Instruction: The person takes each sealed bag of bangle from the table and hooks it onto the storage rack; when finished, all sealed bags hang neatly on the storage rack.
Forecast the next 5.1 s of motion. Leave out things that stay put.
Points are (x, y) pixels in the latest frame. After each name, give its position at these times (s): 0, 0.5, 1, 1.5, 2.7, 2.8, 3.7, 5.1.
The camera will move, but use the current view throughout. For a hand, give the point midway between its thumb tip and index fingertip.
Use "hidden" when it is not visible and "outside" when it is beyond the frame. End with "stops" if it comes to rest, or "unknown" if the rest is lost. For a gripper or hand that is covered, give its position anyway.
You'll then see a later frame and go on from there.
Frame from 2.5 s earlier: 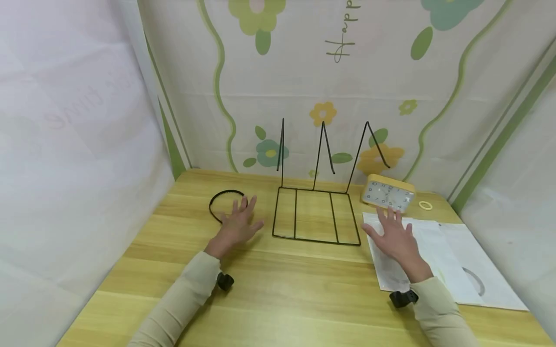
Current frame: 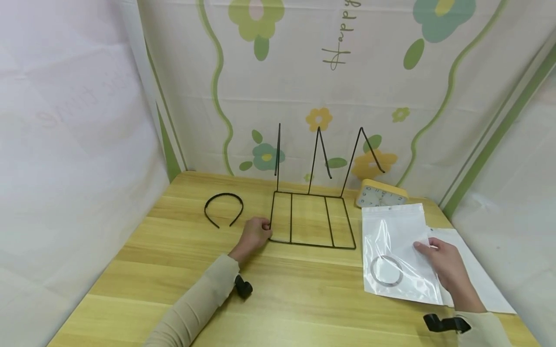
clear sealed bag with brownish bangle: (399, 252) (391, 238) (378, 232) (338, 226) (293, 213) (292, 212) (291, 207) (289, 197)
right hand: (424, 244) (414, 240) (402, 235) (366, 227) (319, 207) (317, 207) (314, 200) (314, 194)

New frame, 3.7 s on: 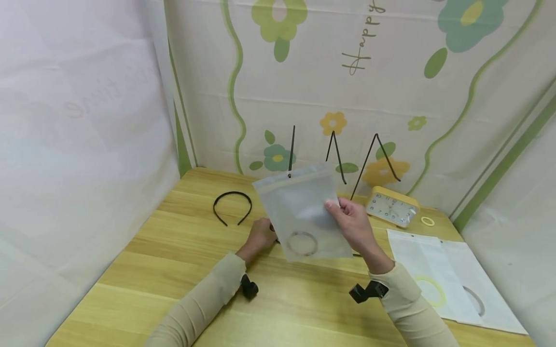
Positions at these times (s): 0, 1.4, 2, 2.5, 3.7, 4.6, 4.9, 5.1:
clear sealed bag with brownish bangle: (303, 211) (301, 200) (300, 195) (299, 191) (296, 181) (296, 175) (295, 172) (296, 170)
right hand: (327, 206) (326, 199) (324, 193) (321, 189) (316, 178) (320, 174) (316, 169) (315, 167)

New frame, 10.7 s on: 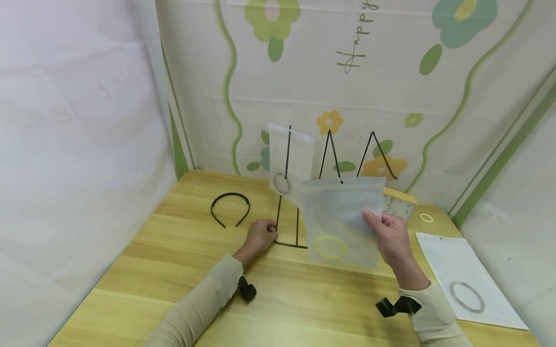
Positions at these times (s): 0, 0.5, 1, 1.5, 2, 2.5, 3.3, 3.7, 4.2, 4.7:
clear sealed bag with yellow bangle: (343, 222) (341, 220) (336, 214) (334, 208) (333, 203) (331, 197) (333, 190) (333, 187) (331, 185) (332, 181)
right hand: (363, 218) (362, 215) (358, 208) (355, 202) (352, 195) (350, 191) (351, 184) (351, 180) (350, 176) (349, 173)

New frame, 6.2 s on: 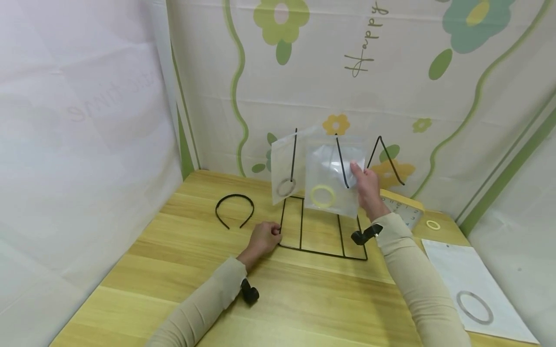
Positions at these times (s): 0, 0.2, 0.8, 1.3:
right hand: (354, 167) (353, 167) (356, 175) (381, 197)

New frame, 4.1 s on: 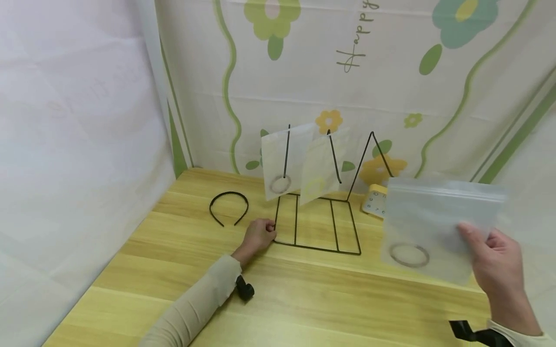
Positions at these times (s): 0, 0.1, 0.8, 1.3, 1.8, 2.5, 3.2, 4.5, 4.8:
clear sealed bag with brownish bangle: (438, 229) (429, 226) (389, 220) (387, 218) (382, 213) (378, 203) (376, 196) (373, 183) (372, 180)
right hand: (463, 230) (452, 226) (413, 216) (410, 214) (405, 208) (399, 199) (397, 191) (393, 175) (391, 171)

